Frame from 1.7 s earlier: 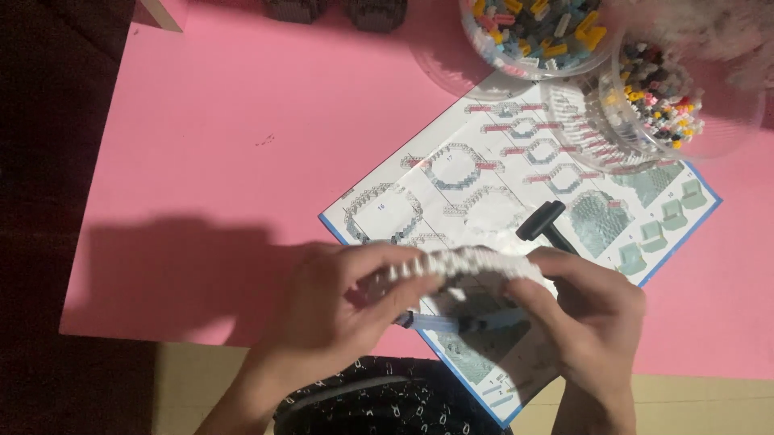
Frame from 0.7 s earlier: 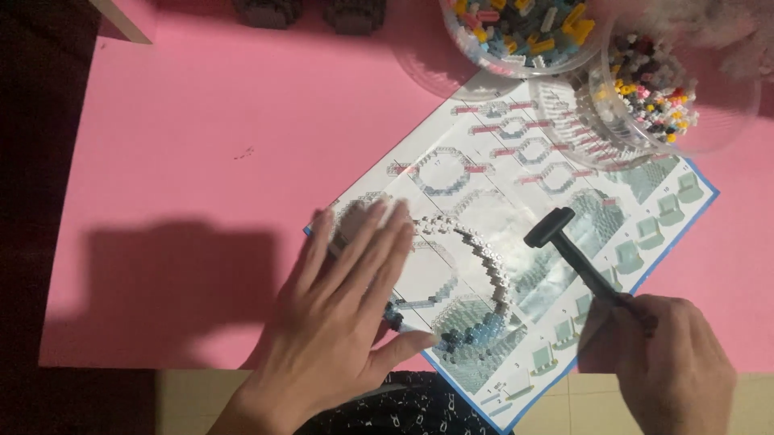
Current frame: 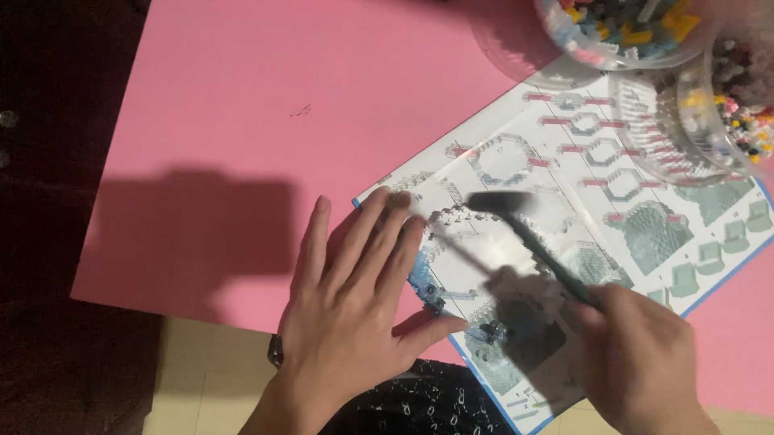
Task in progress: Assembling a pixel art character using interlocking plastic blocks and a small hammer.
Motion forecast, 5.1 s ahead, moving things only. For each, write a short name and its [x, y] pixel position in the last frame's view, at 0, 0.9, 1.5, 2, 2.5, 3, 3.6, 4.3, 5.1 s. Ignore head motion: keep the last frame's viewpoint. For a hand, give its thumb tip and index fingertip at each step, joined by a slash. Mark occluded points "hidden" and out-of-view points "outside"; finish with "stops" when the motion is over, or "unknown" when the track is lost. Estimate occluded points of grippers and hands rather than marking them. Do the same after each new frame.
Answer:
white and blue block ring: [486, 275] [480, 264] [474, 261] [473, 265] [477, 265] [484, 262] [490, 260] stops
small black hammer: [544, 256] [496, 269] [508, 297] [484, 320] [512, 368] [500, 374] [559, 413] [559, 399] [620, 400]
left hand: [475, 321]/[417, 216] [473, 317]/[400, 210] [475, 309]/[402, 208] [470, 320]/[398, 210] [473, 339]/[419, 206] [477, 341]/[425, 208] [486, 337]/[428, 212] [470, 292]/[431, 219] [475, 297]/[431, 219]
right hand: [581, 304]/[580, 310] [538, 320]/[541, 315] [545, 333]/[545, 344] [534, 369]/[535, 365] [575, 404]/[560, 392] [562, 400]/[544, 389] outside outside outside

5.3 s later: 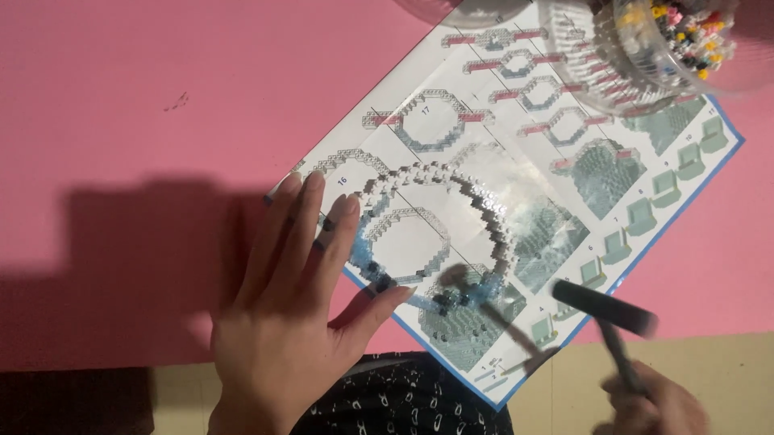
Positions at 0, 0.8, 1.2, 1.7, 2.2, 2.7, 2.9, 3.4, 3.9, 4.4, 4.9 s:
white and blue block ring: [431, 236] [427, 240] [425, 238] [425, 239] [426, 242] [429, 244] [429, 244] [473, 287] [510, 365] [512, 341] [508, 344]
small black hammer: [617, 350] [562, 252] [518, 218] [566, 222] [552, 235] [623, 215] [625, 185] [646, 198] stops
left hand: [414, 282]/[350, 203] [411, 288]/[346, 203] [409, 285]/[344, 202] [409, 282]/[344, 197] [409, 287]/[342, 204] [376, 310]/[323, 204] [437, 226]/[410, 150] [449, 267]/[441, 257] [487, 429]/[498, 396] [510, 408]/[499, 380] [527, 407]/[521, 366]
right hand: [622, 404]/[600, 393] [625, 315]/[595, 320] [568, 271]/[563, 299] [596, 297]/[585, 300] [604, 309]/[585, 312] [663, 276]/[642, 294] [662, 227]/[664, 229] [490, 279]/[506, 261] outside/[553, 363] [616, 403]/[581, 340] outside/[560, 362]

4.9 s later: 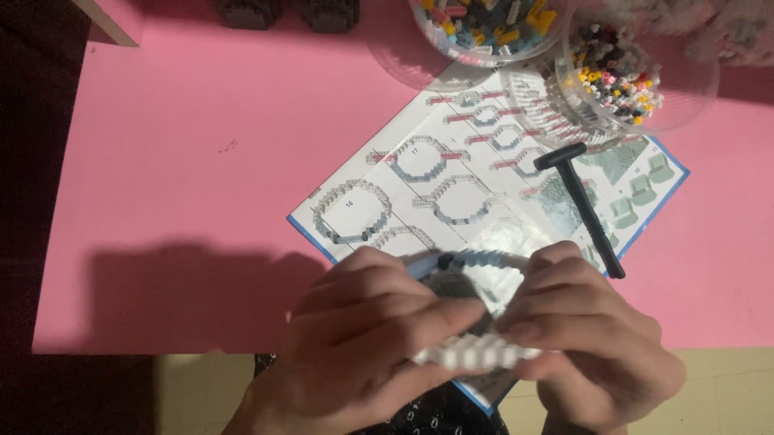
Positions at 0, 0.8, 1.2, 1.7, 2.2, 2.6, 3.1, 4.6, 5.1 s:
white and blue block ring: [474, 312] [485, 318] [481, 311] [477, 314] [460, 297] [459, 293] [445, 294] [401, 227] [393, 227]
small black hammer: [588, 214] [588, 214] [588, 214] [588, 214] [588, 214] [588, 214] [588, 214] [604, 235] [529, 318]
left hand: [485, 352]/[470, 304] [461, 345]/[440, 290] [439, 325]/[432, 310] [445, 315]/[439, 308] [441, 321]/[437, 301] [450, 323]/[448, 302] [458, 327]/[445, 313] [418, 281]/[450, 262] [427, 279]/[421, 259]
right hand: [525, 370]/[514, 326] [564, 341]/[553, 312] [547, 379]/[555, 291] [510, 371]/[509, 330] [513, 328]/[508, 301] [501, 332]/[500, 305] [488, 342]/[502, 311] [628, 289]/[641, 277] [586, 362]/[561, 373]

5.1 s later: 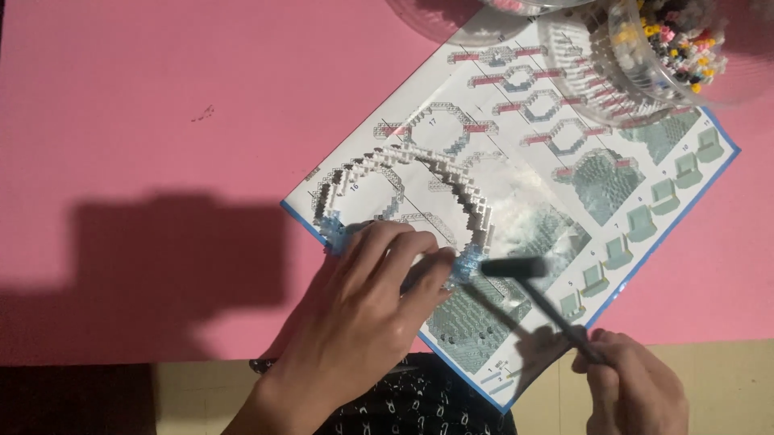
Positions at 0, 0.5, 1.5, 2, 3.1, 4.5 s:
white and blue block ring: [405, 217] [400, 216] [396, 217] [427, 248] [521, 389] [503, 388]
small black hammer: [551, 314] [572, 357] [551, 328] [616, 223] [615, 244] [615, 244]
left hand: [445, 280]/[440, 260] [428, 269]/[438, 257] [438, 277]/[431, 267] [454, 317]/[453, 297] outside/[507, 406] [435, 412]/[437, 367]
right hand: [610, 361]/[580, 370] [616, 392]/[595, 376] [593, 357]/[575, 371] [651, 278]/[646, 287] outside/[539, 398] outside/[564, 414]

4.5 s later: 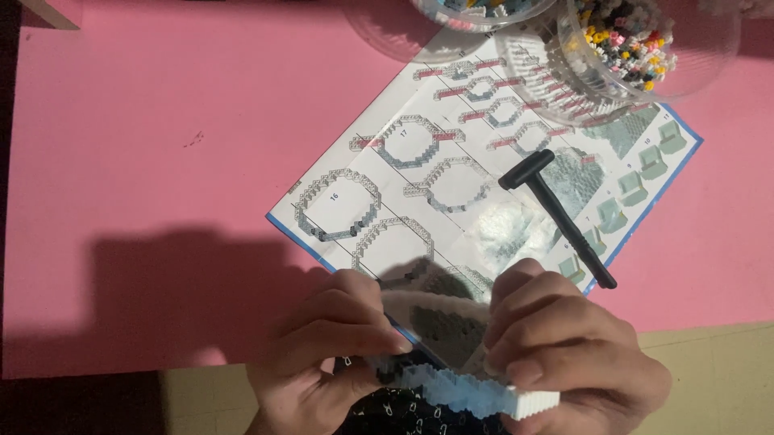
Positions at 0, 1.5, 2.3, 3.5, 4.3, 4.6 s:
white and blue block ring: [453, 353] [439, 343] [441, 343] [425, 340] [423, 341] [421, 332]
left hand: [393, 377]/[398, 340] [442, 402]/[413, 351] [455, 391]/[429, 364] [453, 379]/[432, 358] [426, 389]/[389, 355] [450, 386]/[417, 349]
right hand: [511, 422]/[509, 373] [496, 388]/[493, 350] [462, 395]/[472, 350] [459, 388]/[454, 347] [486, 394]/[489, 327] [452, 389]/[451, 341]

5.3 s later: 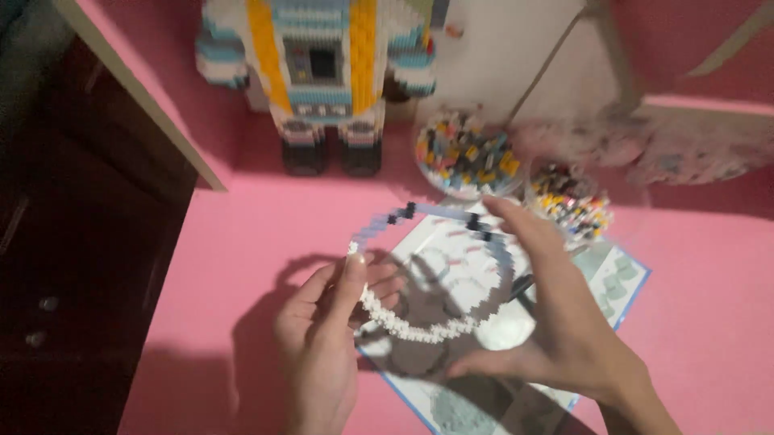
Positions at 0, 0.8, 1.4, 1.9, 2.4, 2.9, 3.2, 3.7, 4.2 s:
white and blue block ring: [431, 272] [344, 303] [352, 318] [392, 236] outside outside outside outside outside
left hand: [356, 262]/[375, 255] [387, 255]/[416, 256] [403, 236]/[435, 253] [388, 197]/[445, 230] [396, 204]/[425, 232] [402, 204]/[425, 227] stops
right hand: [454, 379]/[500, 210] [451, 342]/[365, 303] [379, 307]/[306, 304] [419, 335]/[351, 152] [365, 6]/outside outside outside outside outside

